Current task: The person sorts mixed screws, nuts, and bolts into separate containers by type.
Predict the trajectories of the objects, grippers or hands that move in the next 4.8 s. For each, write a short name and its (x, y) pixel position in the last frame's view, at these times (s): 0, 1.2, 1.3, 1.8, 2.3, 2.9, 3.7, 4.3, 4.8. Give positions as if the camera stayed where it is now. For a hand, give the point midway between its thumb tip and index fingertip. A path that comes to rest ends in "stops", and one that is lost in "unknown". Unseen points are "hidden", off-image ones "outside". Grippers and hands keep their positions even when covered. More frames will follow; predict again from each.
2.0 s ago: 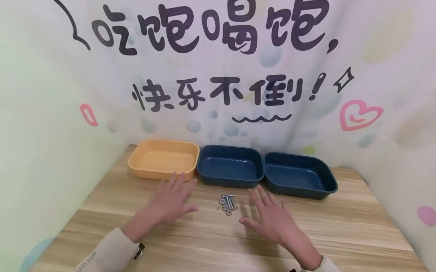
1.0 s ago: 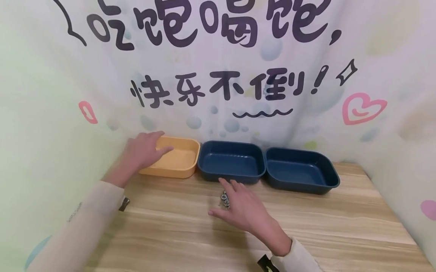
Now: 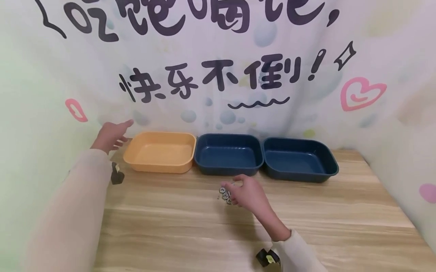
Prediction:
silver bolt: (232, 191) (232, 191) (232, 191) (232, 191) (232, 186) (232, 188) (225, 176) (219, 160) (194, 154)
left hand: (128, 126) (130, 136) (132, 138) (132, 144) stops
right hand: (226, 181) (229, 192) (230, 192) (229, 192) (230, 192) (230, 194) (226, 182) (218, 165) (192, 159)

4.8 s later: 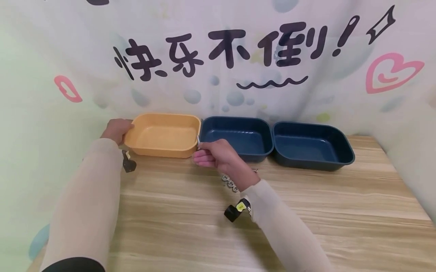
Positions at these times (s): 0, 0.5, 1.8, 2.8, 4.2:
silver bolt: (198, 141) (189, 135) (193, 139) stops
right hand: (196, 146) (186, 136) (192, 137) (215, 154) (234, 169)

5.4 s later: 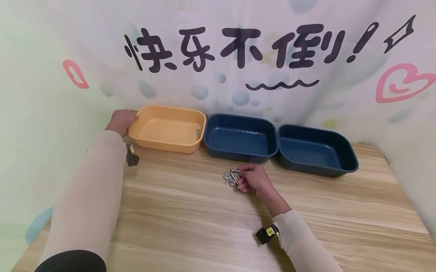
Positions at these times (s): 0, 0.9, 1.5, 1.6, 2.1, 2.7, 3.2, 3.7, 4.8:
silver bolt: (236, 171) (228, 162) (211, 148) (209, 144) (193, 137) (184, 129) (184, 126) (189, 126) (183, 137)
right hand: (238, 172) (230, 163) (213, 148) (211, 145) (196, 136) (188, 130) (189, 127) (189, 124) (202, 126)

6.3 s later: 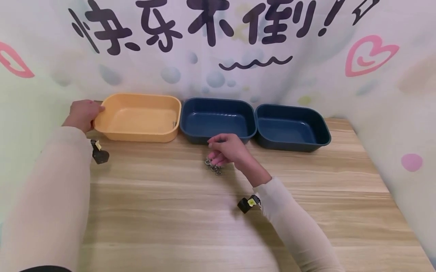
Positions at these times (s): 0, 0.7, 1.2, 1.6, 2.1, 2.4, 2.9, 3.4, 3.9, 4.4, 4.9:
silver bolt: hidden hidden hidden hidden (211, 162) (208, 159) (193, 141) (182, 131) (172, 124) (168, 117) (140, 112)
right hand: (208, 144) (209, 154) (209, 159) (209, 159) (209, 158) (205, 154) (190, 136) (179, 126) (170, 119) (166, 114) (165, 109)

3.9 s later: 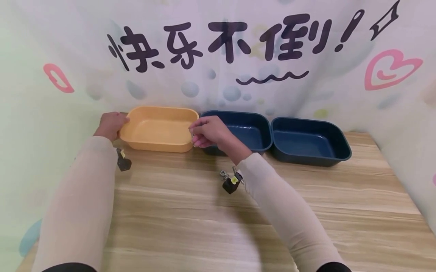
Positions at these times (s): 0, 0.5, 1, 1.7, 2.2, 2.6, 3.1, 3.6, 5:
silver bolt: (191, 134) (188, 127) (165, 122) stops
right hand: (189, 129) (186, 124) (185, 120) (188, 124) (204, 128) (214, 134) (223, 144) (230, 151) (233, 170)

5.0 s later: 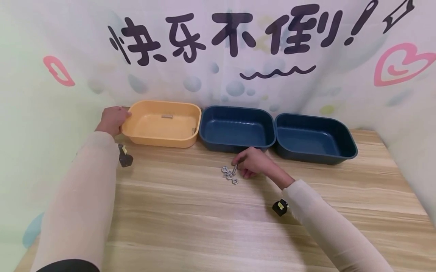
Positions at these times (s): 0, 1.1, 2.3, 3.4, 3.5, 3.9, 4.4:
silver bolt: (235, 168) (235, 169) (210, 137) (190, 120) (190, 119) (187, 118) (176, 133)
right hand: (236, 167) (238, 169) (213, 139) (195, 122) (194, 121) (192, 120) (188, 118)

